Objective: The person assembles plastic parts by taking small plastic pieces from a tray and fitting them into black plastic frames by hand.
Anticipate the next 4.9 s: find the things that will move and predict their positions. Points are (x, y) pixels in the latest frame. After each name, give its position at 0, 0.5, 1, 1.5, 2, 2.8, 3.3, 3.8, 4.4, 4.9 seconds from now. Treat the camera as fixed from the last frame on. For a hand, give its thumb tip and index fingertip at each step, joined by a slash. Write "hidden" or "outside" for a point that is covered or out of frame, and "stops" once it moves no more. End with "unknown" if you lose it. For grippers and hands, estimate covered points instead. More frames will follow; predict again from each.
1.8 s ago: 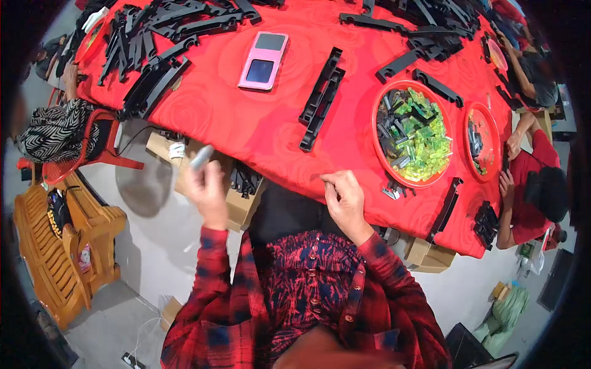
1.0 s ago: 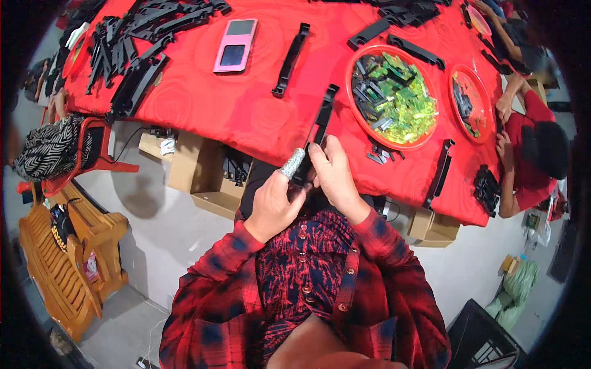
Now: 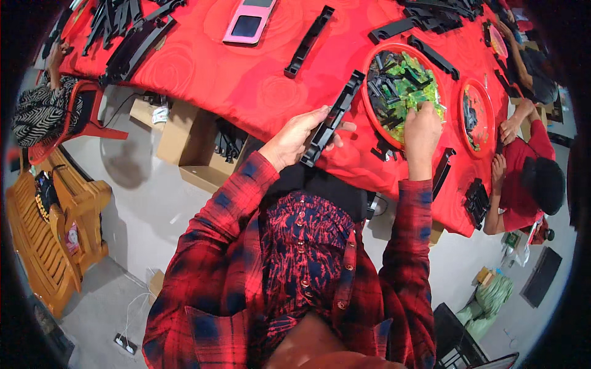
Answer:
long black plastic frame: (333, 118) (322, 109) (338, 123) (340, 124) (348, 121) (342, 114) (336, 113) (337, 113) (329, 123) (332, 126)
small green translucent vial: hidden hidden (346, 106) hidden hidden hidden (332, 111) hidden hidden (327, 126)
left hand: (321, 105)/(341, 113) (316, 99)/(338, 101) (327, 112)/(341, 111) (329, 114)/(342, 111) (339, 114)/(349, 111) (326, 108)/(340, 101) (322, 104)/(339, 98) (320, 108)/(335, 100) (318, 118)/(331, 108) (315, 118)/(334, 108)
right hand: (410, 109)/(419, 108) (410, 105)/(414, 102) (355, 98)/(356, 94) (350, 104)/(355, 101) (349, 107)/(351, 105) (349, 117)/(374, 97) (331, 111)/(342, 99) (332, 111)/(336, 108) (323, 122)/(327, 110) (346, 120)/(337, 108)

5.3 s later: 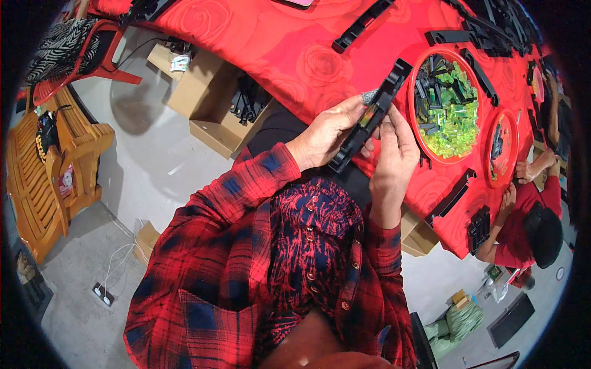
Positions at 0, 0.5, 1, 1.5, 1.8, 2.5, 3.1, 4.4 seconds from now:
long black plastic frame: (370, 115) (372, 116) (365, 117) (344, 119) (343, 120) (357, 113) (363, 112) (362, 101)
small green translucent vial: (368, 116) (368, 117) hidden hidden hidden (352, 112) hidden (358, 101)
left hand: (361, 107)/(380, 99) (360, 107)/(379, 100) (351, 113)/(365, 103) (329, 115)/(339, 105) (326, 127)/(329, 119) (361, 125)/(361, 114) (366, 117)/(365, 114) (379, 127)/(375, 107)
right hand: (384, 121)/(384, 102) (383, 123)/(385, 103) (363, 115)/(360, 115) (342, 118)/(342, 123) (344, 121)/(342, 112) (431, 134)/(436, 126) (436, 95)/(440, 93) (391, 124)/(393, 117)

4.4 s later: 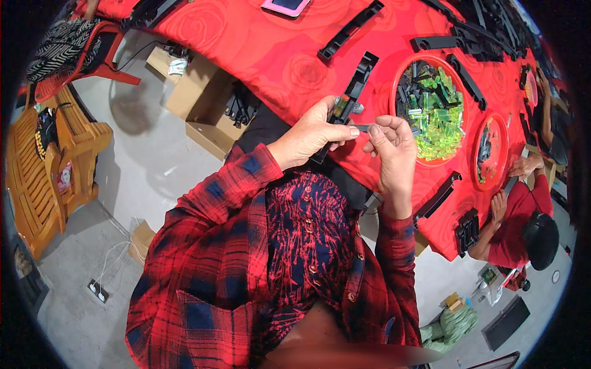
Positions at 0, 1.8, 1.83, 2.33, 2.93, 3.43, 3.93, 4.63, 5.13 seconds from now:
long black plastic frame: (344, 107) (350, 126) (350, 126) (349, 126) (354, 125) (356, 126) (350, 129) stops
small black plastic clip: (363, 128) (348, 129) (348, 129) hidden hidden hidden hidden hidden hidden
left hand: (359, 131)/(357, 112) (343, 115)/(349, 126) (344, 115)/(350, 127) (350, 129)/(348, 133) (347, 132)/(345, 133) (352, 129)/(348, 136) (349, 131)/(345, 131) (344, 135)/(346, 137) (340, 136)/(342, 136)
right hand: (372, 128)/(375, 121) (359, 116)/(362, 115) (359, 116)/(362, 115) (360, 115)/(362, 114) (375, 116)/(391, 103) (369, 124)/(386, 105) (363, 131)/(375, 114) stops

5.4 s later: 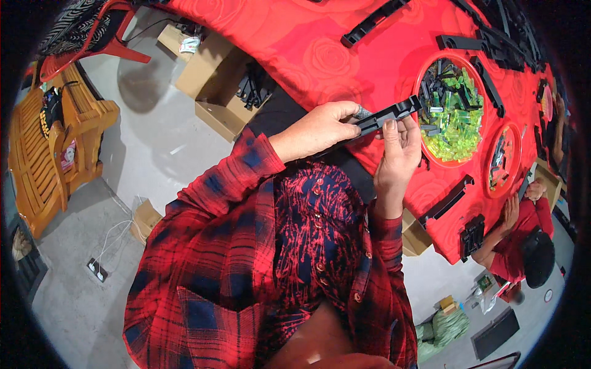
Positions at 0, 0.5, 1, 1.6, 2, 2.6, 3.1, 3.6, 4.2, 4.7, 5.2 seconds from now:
long black plastic frame: (368, 125) (371, 122) (361, 127) (354, 131) (364, 132) (363, 132) (357, 127) stops
small black plastic clip: hidden hidden hidden hidden hidden hidden hidden (355, 135) (362, 149) (355, 141) (348, 134)
left hand: (361, 131)/(366, 128) (364, 126)/(363, 123) (359, 128)/(353, 122) (356, 132)/(352, 132) (360, 134)/(360, 139) (348, 145)/(364, 136) (345, 135)/(359, 121) (348, 137)/(362, 127) (351, 127)/(349, 128) (349, 122)/(342, 119) (348, 117)/(341, 120)
right hand: (389, 122)/(399, 110) (379, 130)/(395, 117) (366, 133)/(385, 124) (351, 140)/(374, 131) (384, 126)/(392, 119) (391, 123)/(391, 115) (368, 127)/(376, 122) (374, 123)/(376, 123) (373, 144)/(372, 138) (361, 150)/(361, 143) (372, 142)/(372, 135)

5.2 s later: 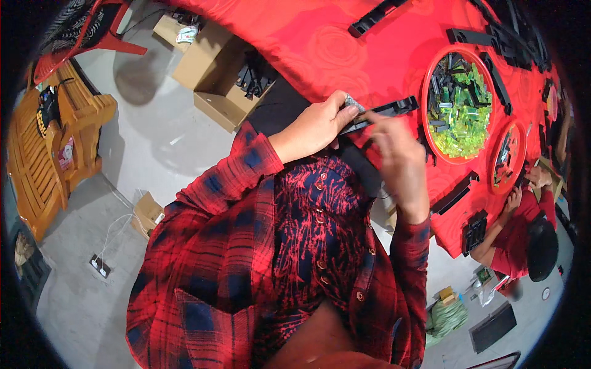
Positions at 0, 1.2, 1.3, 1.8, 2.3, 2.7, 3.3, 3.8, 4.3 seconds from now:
long black plastic frame: (364, 117) (367, 94) (369, 98) (351, 127) (349, 112) (348, 101) (343, 98) (362, 100) (369, 99)
small black plastic clip: (356, 127) (393, 107) stops
left hand: (355, 109)/(348, 111) (353, 100)/(357, 98) (351, 95)/(358, 98) (380, 91)/(364, 102) (356, 57)/(362, 57) (352, 43)/(365, 52) (342, 43)/(358, 59) (327, 38)/(364, 58) (345, 96)/(365, 96)
right hand: (381, 136)/(381, 129) (407, 109)/(407, 105) (411, 110)/(414, 100) (368, 142)/(368, 130) (353, 121)/(348, 117) (341, 135)/(358, 107) (335, 138)/(347, 101) (382, 145)/(378, 123) (441, 123)/(451, 107)

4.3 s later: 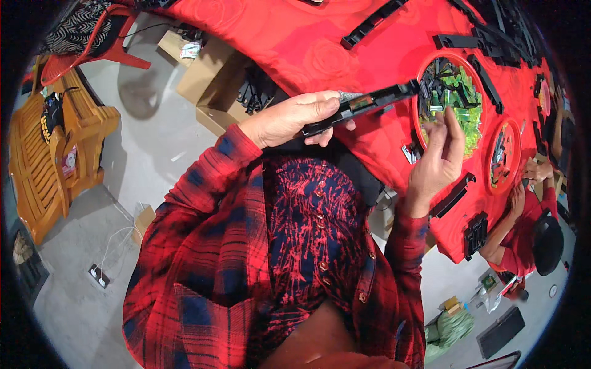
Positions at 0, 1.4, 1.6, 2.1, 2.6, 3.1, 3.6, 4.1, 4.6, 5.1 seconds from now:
small black plastic clip: (385, 111) (387, 115) (380, 111) (368, 112) (367, 113) (365, 112) (366, 109) (362, 111) (365, 107) (367, 104)
left hand: (338, 104)/(358, 105) (355, 117)/(362, 110) (356, 118)/(361, 112) (356, 122)/(361, 114) (359, 121)/(361, 115) (354, 117)/(340, 108) (355, 112)/(345, 105) (348, 117)/(338, 112) (359, 113)/(345, 105) (356, 111)/(345, 103)
right hand: (430, 124)/(438, 109) (400, 106)/(397, 105) (391, 105)/(390, 103) (384, 101)/(385, 101) (379, 101)/(383, 101) (376, 102)/(379, 103) (376, 98)/(379, 100) (374, 97)/(378, 99) (375, 97)/(378, 95) (381, 106)/(400, 92)

